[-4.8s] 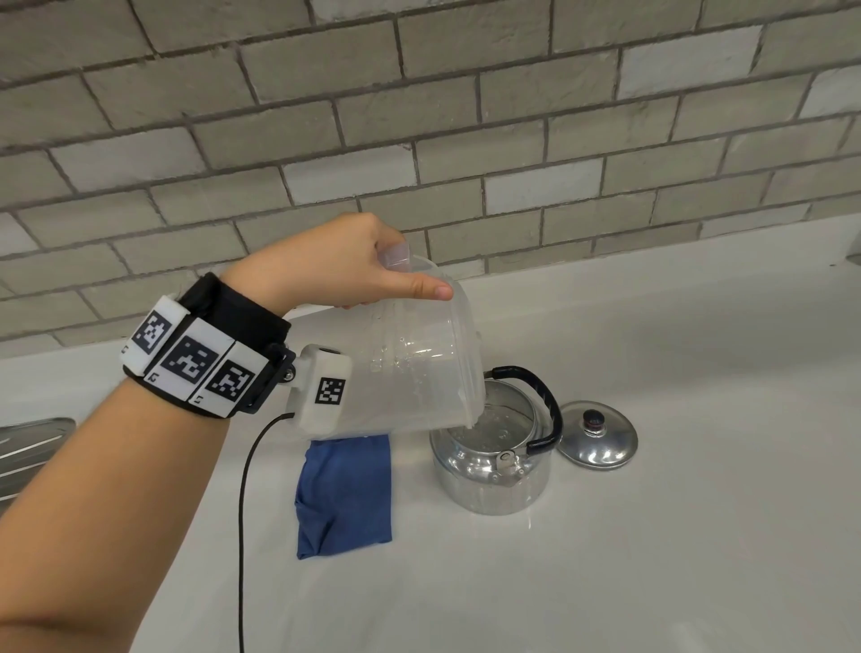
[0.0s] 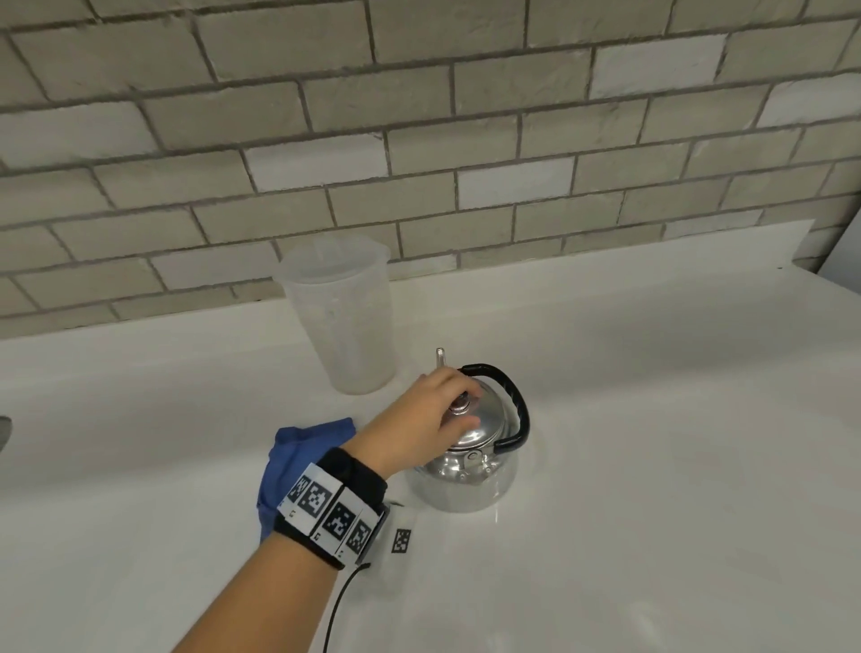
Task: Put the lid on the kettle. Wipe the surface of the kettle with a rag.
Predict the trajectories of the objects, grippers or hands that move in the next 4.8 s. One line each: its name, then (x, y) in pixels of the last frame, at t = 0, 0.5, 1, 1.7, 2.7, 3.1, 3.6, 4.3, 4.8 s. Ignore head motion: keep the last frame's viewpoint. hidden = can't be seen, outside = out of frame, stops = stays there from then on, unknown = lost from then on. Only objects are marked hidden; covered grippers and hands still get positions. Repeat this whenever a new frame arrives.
silver kettle with black handle: (468, 458) (468, 458) (468, 458) (456, 452) (420, 454) (419, 451) (448, 452) (448, 436) (431, 439)
blue rag: (296, 464) (296, 464) (320, 459) (358, 451) (381, 455) (375, 462) (409, 441) (408, 443) (375, 476)

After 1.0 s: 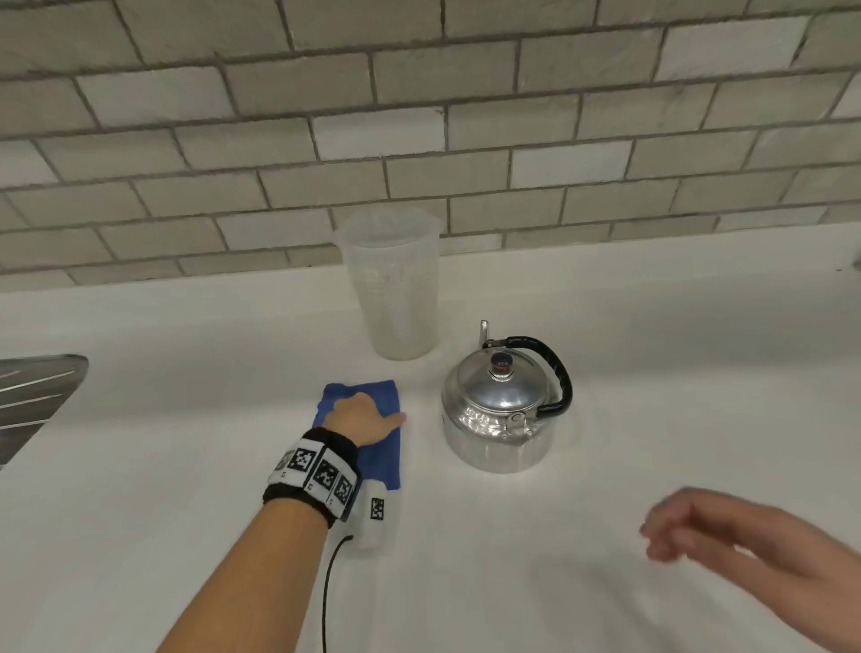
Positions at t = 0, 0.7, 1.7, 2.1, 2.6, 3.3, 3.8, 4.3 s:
silver kettle with black handle: (499, 415) (499, 414) (461, 416) (461, 413) (488, 416) (489, 401) (474, 401) (493, 395)
blue rag: (368, 416) (403, 408) (425, 413) (421, 418) (453, 403) (451, 405) (417, 433) (451, 393)

